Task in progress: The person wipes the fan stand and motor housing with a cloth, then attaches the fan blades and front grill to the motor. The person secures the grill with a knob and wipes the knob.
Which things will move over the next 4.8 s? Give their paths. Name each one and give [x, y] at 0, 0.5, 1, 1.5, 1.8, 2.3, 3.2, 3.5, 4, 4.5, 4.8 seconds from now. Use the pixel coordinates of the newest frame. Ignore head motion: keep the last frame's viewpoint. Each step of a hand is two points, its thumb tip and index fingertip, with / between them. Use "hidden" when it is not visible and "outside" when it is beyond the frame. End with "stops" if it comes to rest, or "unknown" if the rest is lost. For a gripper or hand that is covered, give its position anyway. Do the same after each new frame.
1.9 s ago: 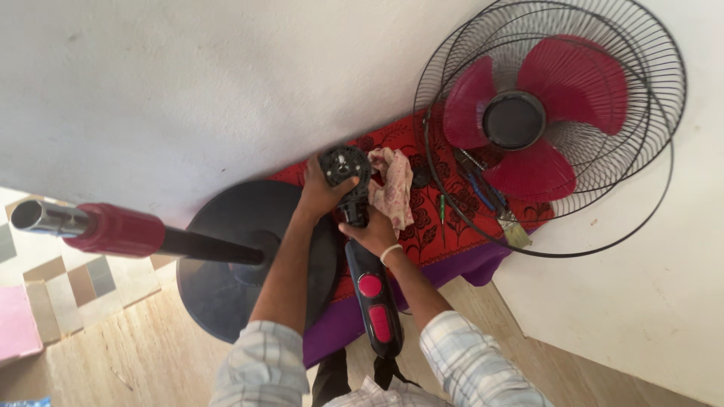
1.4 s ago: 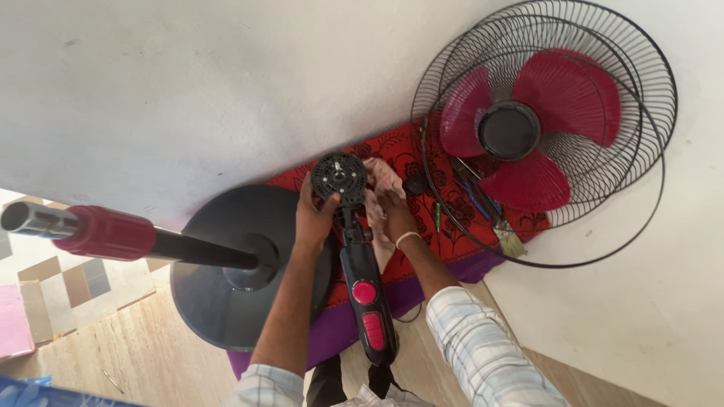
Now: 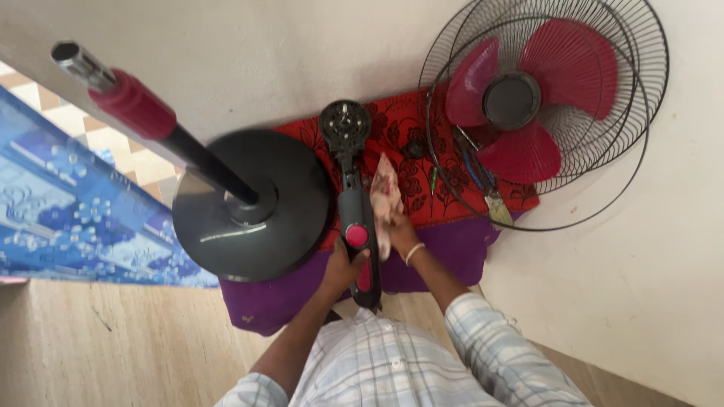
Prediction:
cream and pink floral cloth: [385, 203] [387, 229] [388, 236] [394, 195] stops
thin black grill clamp ring: [537, 122] [537, 122] [537, 122] [537, 122] [537, 122] [537, 122] [516, 125] [538, 121] [558, 65] [402, 102] [359, 166]
left hand: [366, 252]/[349, 237] [351, 246]/[358, 242] [363, 265]/[353, 241] [358, 266]/[337, 235] [361, 265]/[337, 225] [367, 265]/[350, 222] [359, 260]/[346, 223] [357, 260]/[345, 223] [355, 260]/[345, 223] [310, 216]/[322, 211] [282, 216]/[302, 203]
right hand: [378, 219]/[379, 218] [386, 256]/[382, 244] [390, 249]/[392, 236] [390, 277]/[385, 259] [393, 283]/[389, 269] [430, 242]/[432, 225] [598, 182]/[596, 176] [622, 175]/[618, 170] [651, 177]/[640, 168] [517, 189]/[502, 188] [455, 209]/[446, 209]

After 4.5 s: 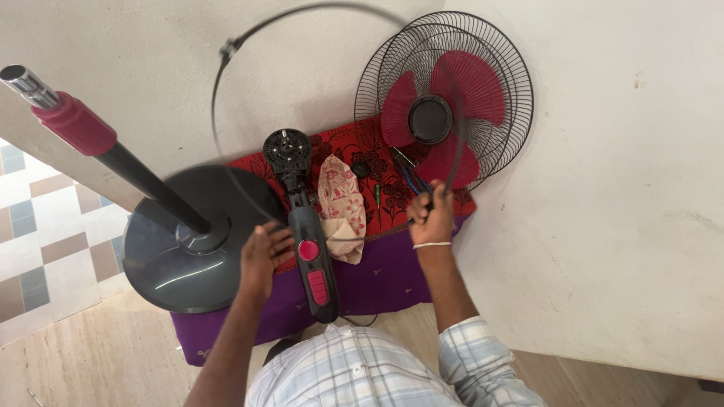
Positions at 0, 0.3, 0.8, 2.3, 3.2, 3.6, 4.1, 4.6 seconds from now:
thin black grill clamp ring: [338, 121] [311, 185] [303, 214] [306, 234] [305, 234] [305, 229] [297, 242] [297, 242]
front wire grill with solid black center cap: [441, 109] [441, 109] [441, 109] [453, 109] [438, 107] [438, 96] [484, 125] [519, 218]
left hand: [262, 227]/[275, 225] [233, 226]/[254, 216] [248, 245]/[240, 239] [234, 252]/[216, 234] [238, 252]/[223, 234] [236, 229]/[237, 215] [305, 192]/[306, 184] [421, 176]/[418, 168]
right hand: [444, 186]/[432, 187] [402, 216]/[393, 217] [377, 235]/[375, 236] [499, 184]/[509, 180] [490, 158]/[498, 148] [495, 154]/[508, 141] [553, 205]/[569, 193] [580, 263]/[590, 244]

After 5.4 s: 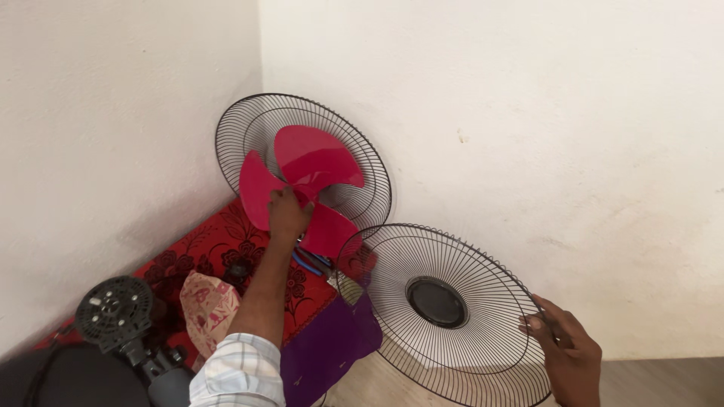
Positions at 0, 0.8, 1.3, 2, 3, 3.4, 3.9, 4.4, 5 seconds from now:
front wire grill with solid black center cap: [443, 311] [460, 317] [454, 307] [341, 272] [341, 324] [358, 331] [355, 347] [358, 345] [309, 248]
pink three-blade fan propeller: [299, 197] [293, 201] [284, 210] [314, 274] [336, 321] [349, 332] [350, 353] [349, 342] [296, 258]
rear wire grill with perforated hub: [303, 172] [303, 172] [303, 172] [303, 172] [303, 172] [303, 172] [287, 186] [262, 202] [5, 294]
left hand: [313, 205]/[288, 188] [311, 202]/[275, 195] [294, 210]/[274, 208] [325, 286]/[304, 253] [309, 238]/[305, 213] [332, 156]/[362, 126] [319, 152]/[318, 155] [254, 163]/[258, 157] outside
right hand: [531, 321]/[537, 299] [545, 325]/[550, 305] [541, 316]/[547, 295] [424, 272]/[426, 257] [427, 335]/[423, 330] [441, 344]/[436, 339] [442, 352]/[438, 347] [436, 344]/[435, 337] [381, 240]/[383, 228]

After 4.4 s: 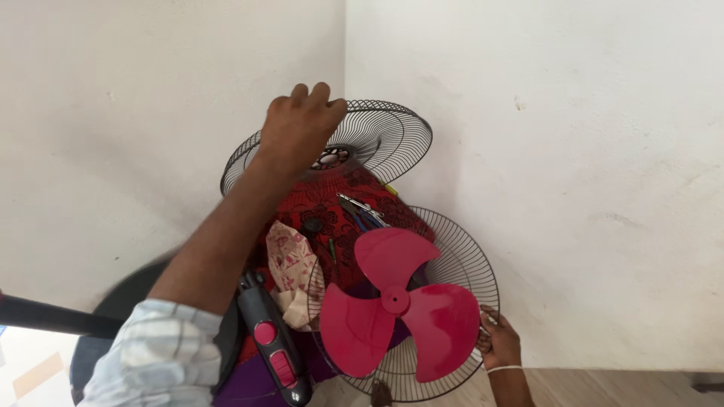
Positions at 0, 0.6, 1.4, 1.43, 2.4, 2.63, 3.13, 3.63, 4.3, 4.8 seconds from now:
front wire grill with solid black center cap: [403, 303] [366, 206] [349, 150] [349, 150] [334, 155] stops
pink three-blade fan propeller: [395, 300] [353, 214] [338, 165] [339, 165] [314, 171] stops
rear wire grill with perforated hub: [327, 156] [129, 199] [134, 309] [133, 310] [122, 329] [99, 328] [133, 303] [187, 264] [184, 251] [210, 246]
left hand: [323, 117]/[326, 111] [3, 117]/[22, 101] [32, 308]/[27, 300] [28, 311]/[24, 303] outside outside outside [84, 365]/[84, 315] [88, 371]/[81, 314] [114, 371]/[120, 302]
right hand: [481, 313]/[480, 307] [434, 206]/[437, 195] [409, 140]/[413, 127] [408, 140]/[412, 127] [390, 149]/[401, 131] [320, 223]/[329, 189] [311, 254]/[299, 261] [335, 257]/[321, 259] [345, 272]/[332, 248] [227, 294]/[247, 249]

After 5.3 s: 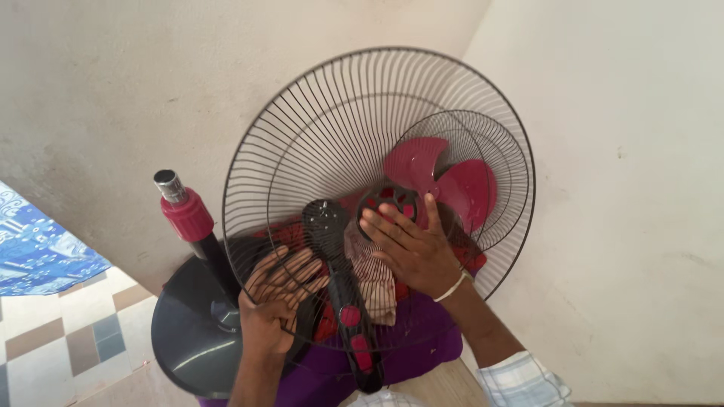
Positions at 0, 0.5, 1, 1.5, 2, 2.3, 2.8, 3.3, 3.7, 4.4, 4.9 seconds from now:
rear wire grill with perforated hub: [387, 211] [394, 222] [406, 221] [406, 218] [404, 216] [400, 215] [397, 216] [397, 220] [395, 218] [398, 218] [381, 227]
left hand: [291, 309]/[285, 249] [296, 310]/[294, 252] [302, 313]/[301, 254] [305, 312]/[301, 254] [302, 313]/[300, 255] [302, 312]/[298, 254] [303, 311]/[300, 254] [304, 312]/[299, 255] [301, 312]/[297, 254] [305, 306]/[299, 253] [302, 307]/[296, 262]
right hand: [368, 260]/[362, 225] [370, 252]/[369, 233] [382, 240]/[386, 237] [374, 242]/[378, 235] [386, 236]/[383, 228] [389, 235]/[381, 227] [389, 238]/[378, 231] [389, 239]/[379, 233] [389, 245]/[378, 237] [373, 257]/[370, 235] [454, 233]/[473, 203]

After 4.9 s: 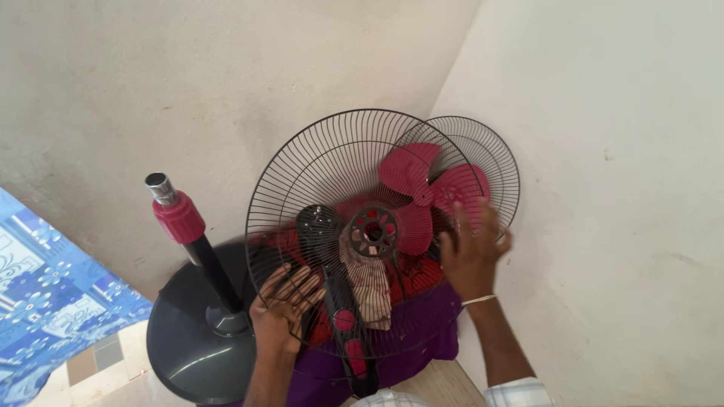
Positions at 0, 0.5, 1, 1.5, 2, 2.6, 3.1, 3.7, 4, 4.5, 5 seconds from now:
black fan motor housing with pink-buttoned control column: [336, 293] [336, 293] [336, 293] [341, 290] [342, 289] [331, 302] [328, 326] [321, 326] stops
rear wire grill with perforated hub: [371, 231] [352, 214] [340, 211] [366, 211] [402, 208] [387, 219] [379, 227] [364, 238] [356, 242] [358, 247] [359, 250]
left hand: [294, 310]/[289, 266] [290, 299]/[278, 260] [266, 278]/[278, 255] [358, 298]/[320, 283] [357, 274]/[325, 269] [342, 282]/[334, 288] [343, 321]/[325, 292] [337, 329]/[313, 290] [339, 330]/[312, 293] [311, 297]/[309, 292] [254, 283]/[277, 278]
right hand: [442, 236]/[459, 207] [438, 242]/[442, 224] [430, 227]/[426, 214] [449, 238]/[447, 226] [479, 248]/[478, 236] [468, 254]/[466, 240] [460, 265]/[460, 251] [446, 270]/[446, 256] [437, 272]/[438, 258] [437, 278]/[438, 264] [435, 281]/[436, 268]

